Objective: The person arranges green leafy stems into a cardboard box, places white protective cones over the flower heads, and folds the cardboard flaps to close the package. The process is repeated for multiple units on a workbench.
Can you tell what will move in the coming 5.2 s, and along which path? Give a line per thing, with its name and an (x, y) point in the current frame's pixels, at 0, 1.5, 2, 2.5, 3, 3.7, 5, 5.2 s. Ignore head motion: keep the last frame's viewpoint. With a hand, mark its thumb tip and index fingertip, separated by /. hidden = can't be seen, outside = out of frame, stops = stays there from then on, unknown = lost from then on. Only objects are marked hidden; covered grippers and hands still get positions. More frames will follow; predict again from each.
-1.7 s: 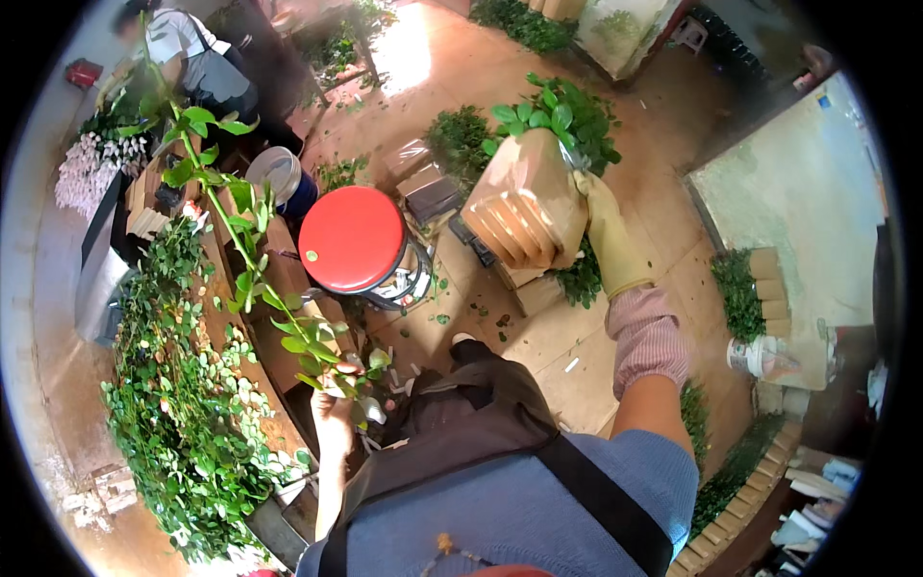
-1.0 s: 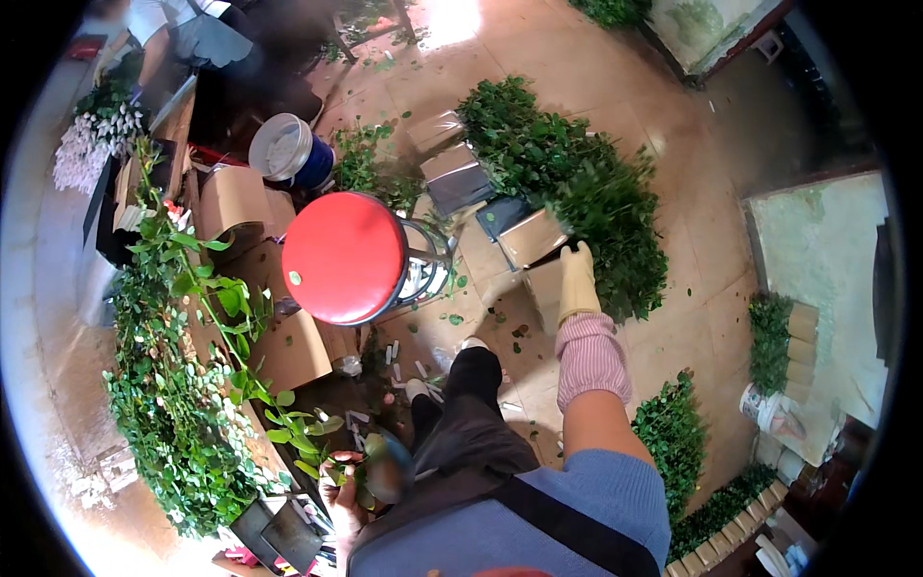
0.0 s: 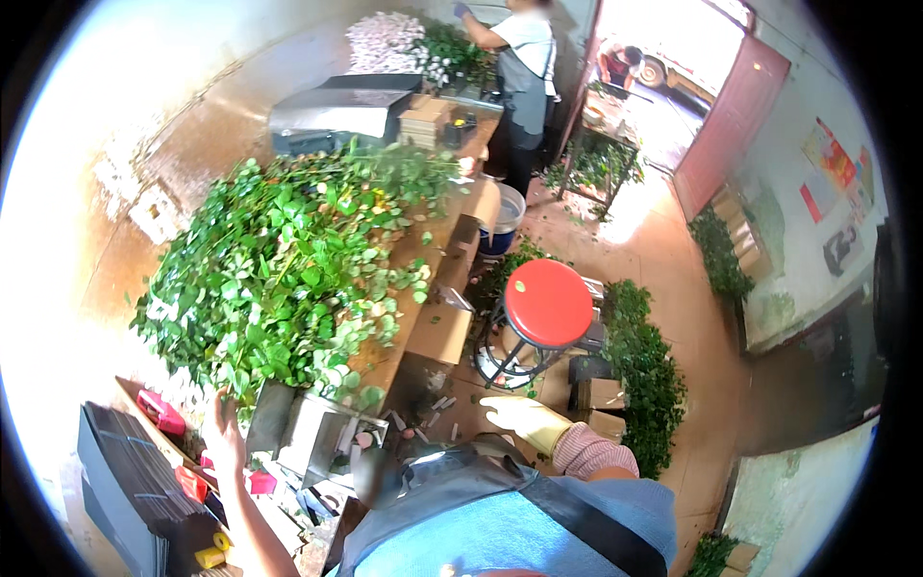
corrugated cardboard wrapping sheet: (437, 332) (437, 332) (437, 332) (437, 332) (450, 334) (535, 182) (293, 226) (233, 250)
left hand: (227, 404)/(226, 391) (224, 489)/(202, 484) (357, 423)/(339, 410) (341, 451)/(332, 446) (339, 446)/(334, 443) (381, 363)/(381, 352) (288, 295)/(268, 268) (255, 338)/(235, 318)
right hand: (489, 414)/(484, 400) (298, 370)/(282, 361) (424, 363)/(438, 370) (458, 351)/(474, 353) (452, 353)/(467, 354) (626, 233)/(639, 239) (329, 260)/(315, 243) (316, 304)/(303, 293)

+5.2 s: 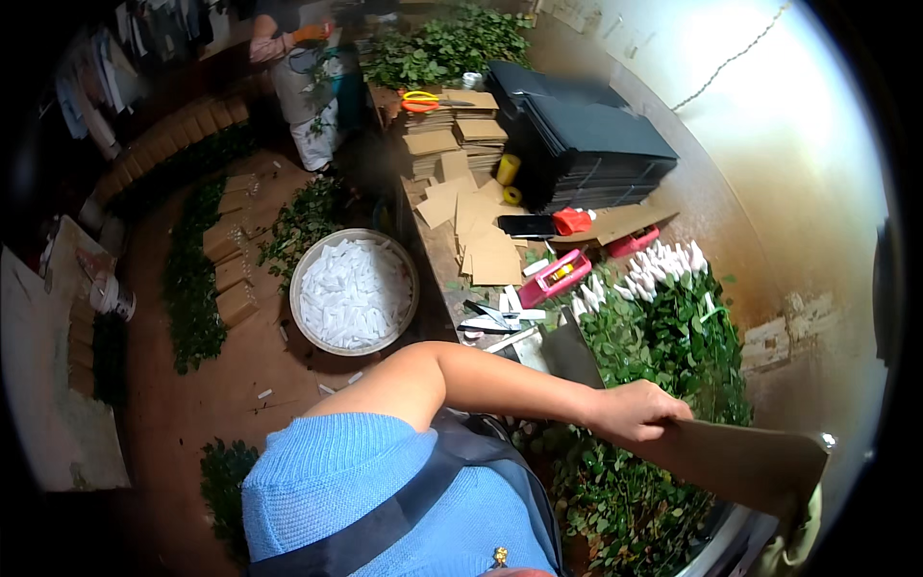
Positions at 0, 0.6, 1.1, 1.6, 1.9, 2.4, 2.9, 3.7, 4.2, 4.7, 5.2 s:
corrugated cardboard wrapping sheet: (721, 462) (661, 385) (553, 351) (557, 370) (555, 368) (557, 356) (567, 359) (580, 373) (551, 375) (547, 377) (559, 362)
small flat cardboard insert: hidden hidden hidden hidden hidden hidden hidden (494, 241) (546, 239) (555, 351) (551, 347)
left hand: (655, 431)/(682, 426) (612, 389)/(591, 427) (511, 348)/(500, 335) (509, 395)/(537, 389) (522, 397)/(548, 390) (508, 397)/(545, 383) (506, 399)/(541, 383) (521, 401)/(550, 388) (523, 399)/(546, 389) (506, 390)/(529, 379) (504, 340)/(522, 343)
right hand: (624, 473)/(638, 465) (736, 375)/(732, 371) (597, 380)/(597, 372) (590, 367)/(593, 364) (594, 371)/(594, 361) (594, 371)/(603, 355) (550, 376)/(575, 340) (503, 303)/(502, 268) (551, 322)/(549, 296) (536, 384)/(528, 402) (520, 373)/(507, 392)

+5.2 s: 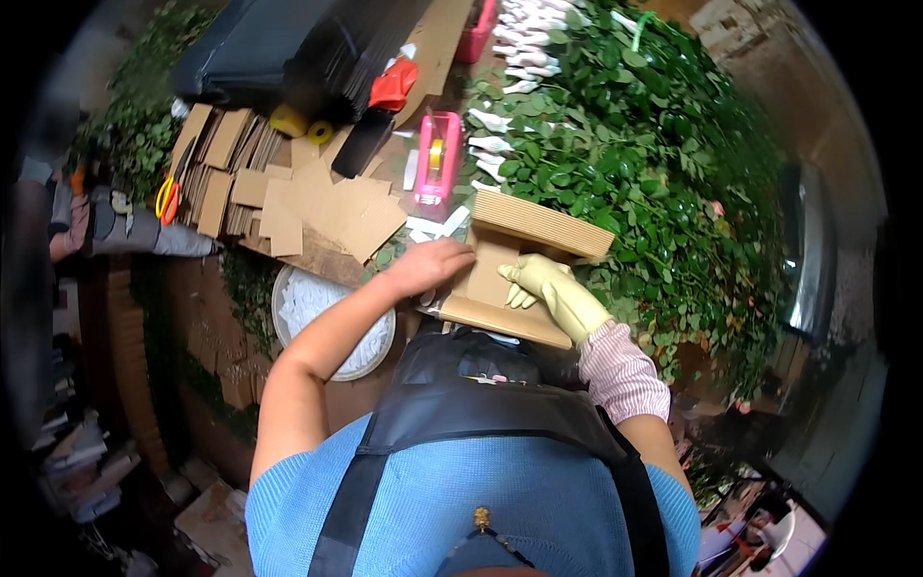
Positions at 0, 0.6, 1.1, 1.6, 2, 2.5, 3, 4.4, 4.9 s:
corrugated cardboard wrapping sheet: (516, 271) (500, 279) (490, 281) (489, 289) (498, 277) (505, 270) stops
small flat cardboard insert: (493, 274) (540, 266) stops
rose stem with white-capped bud: hidden hidden (638, 172) (684, 116) (670, 165) (574, 320) (555, 318) stops
pair of white-capped rose stems: hidden hidden hidden hidden hidden hidden (637, 166) (612, 174) (656, 206)
left hand: (455, 270)/(472, 254) (469, 299)/(491, 281) (463, 301)/(485, 282) (466, 303)/(486, 284) (471, 299)/(489, 279) (480, 300)/(492, 271) (473, 298)/(482, 286) (476, 286)/(484, 275) (476, 282)/(482, 275)
right hand: (500, 268)/(507, 292) (595, 291)/(592, 289) (643, 184)/(644, 191) (692, 139)/(689, 132) (697, 190)/(692, 160) (575, 324)/(572, 321) (646, 160)/(653, 147) (639, 185)/(635, 167) (698, 246)/(688, 226)

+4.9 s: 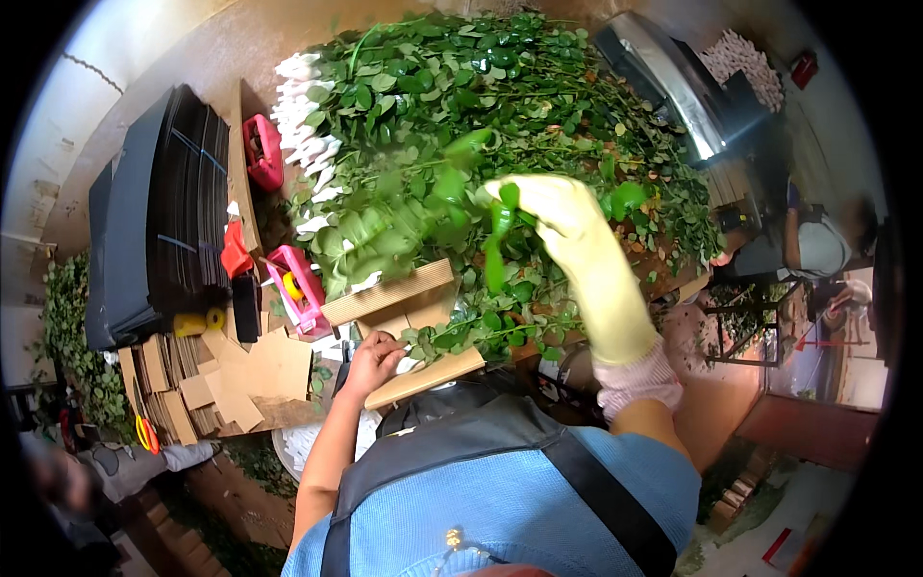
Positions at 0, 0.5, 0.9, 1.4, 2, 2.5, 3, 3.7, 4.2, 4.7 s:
corrugated cardboard wrapping sheet: (410, 332) (406, 332) (404, 328) (407, 332) (406, 353) (414, 357) (413, 343) (411, 349) (406, 343) (413, 357)
pair of white-capped rose stems: (454, 205) (517, 298) (512, 294) (492, 309) hidden hidden hidden hidden hidden hidden
bunch of leafy white-capped roses: hidden hidden hidden hidden (396, 70) (405, 117) (401, 135) (458, 188) (447, 179) (423, 205)
left hand: (399, 355)/(401, 346) (398, 352)/(377, 316) (402, 353)/(378, 312) (405, 355)/(391, 334) (409, 370)/(397, 354) (410, 369)/(396, 352) (405, 358)/(389, 339) (407, 361)/(389, 340) (403, 358)/(385, 338) (407, 366)/(391, 348)
right hand: (521, 201)/(496, 195) (552, 286)/(531, 284) (553, 293)/(530, 280) (522, 251)/(507, 235) (405, 75)/(395, 57) (438, 130)/(436, 130) (398, 154)/(390, 147) (502, 222)/(490, 208) (470, 165)/(470, 160) (453, 131)/(453, 106)

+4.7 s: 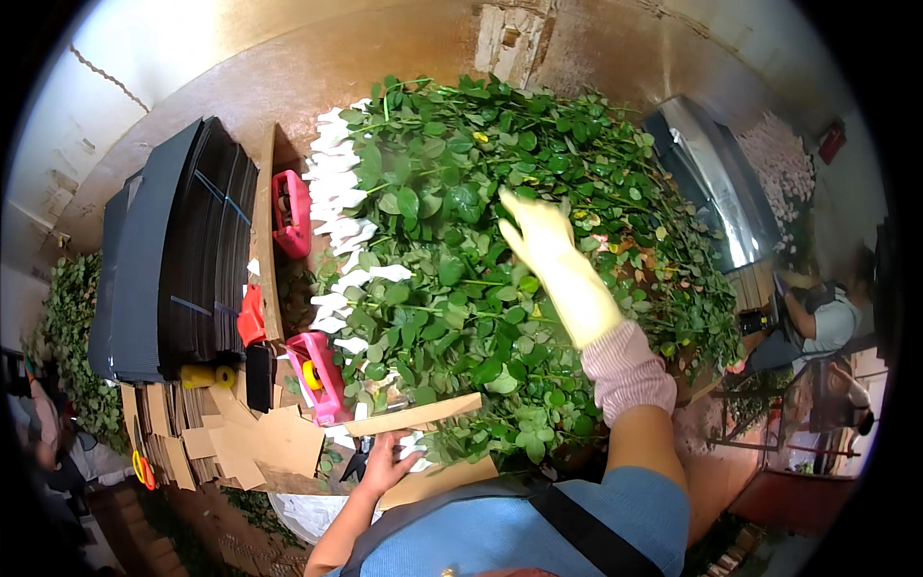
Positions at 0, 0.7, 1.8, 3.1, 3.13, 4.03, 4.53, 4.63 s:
corrugated cardboard wrapping sheet: (427, 447) (432, 448) (426, 434) (423, 414) (423, 415) (421, 421) stops
bunch of leafy white-capped roses: (469, 202) (471, 235) (498, 308) (458, 284) (450, 289) (468, 304) hidden hidden
left hand: (420, 455)/(406, 435) (423, 454)/(411, 433) (421, 446)/(407, 426) (410, 427)/(406, 414) stops
right hand: (504, 231)/(507, 202) (504, 227)/(496, 221) (533, 341)/(538, 329) (463, 292)/(471, 289) (461, 294)/(472, 290) (496, 264)/(496, 245) (483, 263)/(474, 230) (490, 205)/(486, 169)

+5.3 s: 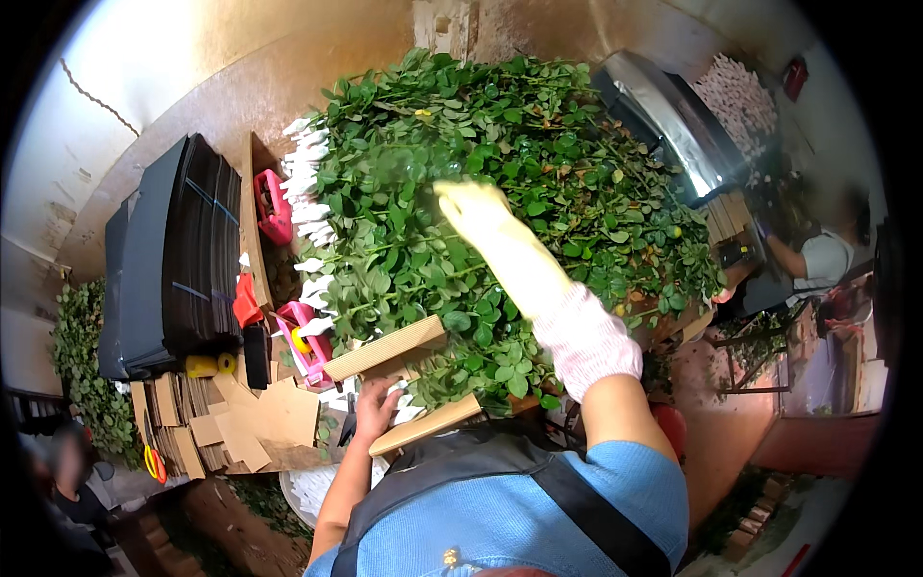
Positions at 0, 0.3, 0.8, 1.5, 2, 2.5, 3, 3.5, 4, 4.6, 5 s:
corrugated cardboard wrapping sheet: (407, 385) (408, 385) (411, 377) (409, 379) (412, 374) (413, 378) (411, 380) (417, 382) (427, 368) (436, 353) (435, 359)
rose stem with white-capped bud: (425, 213) (421, 233) (394, 202) (447, 255) (433, 155) (499, 336) (484, 356) hidden hidden hidden hidden
rose stem with white-capped bud: hidden hidden hidden hidden hidden hidden (462, 219) (451, 211) (388, 241) (491, 315) (484, 333)
left hand: (400, 393)/(395, 382) (403, 394)/(398, 380) (403, 389)/(398, 376) (401, 388)/(396, 376) (402, 387)/(397, 375) (401, 386)/(381, 361) (402, 387)/(392, 369) (398, 375)/(394, 369) (402, 368)/(398, 363) (415, 361)/(407, 351) (410, 361)/(398, 350)
right hand: (452, 208)/(450, 194) (456, 246)/(449, 239) (411, 200)/(392, 192) (482, 255)/(458, 240) (507, 186)/(476, 159) (527, 332)/(517, 326) (520, 290)/(532, 289) (487, 215)/(485, 207) (450, 214)/(404, 213) (524, 313)/(508, 296) (424, 357)/(430, 346)

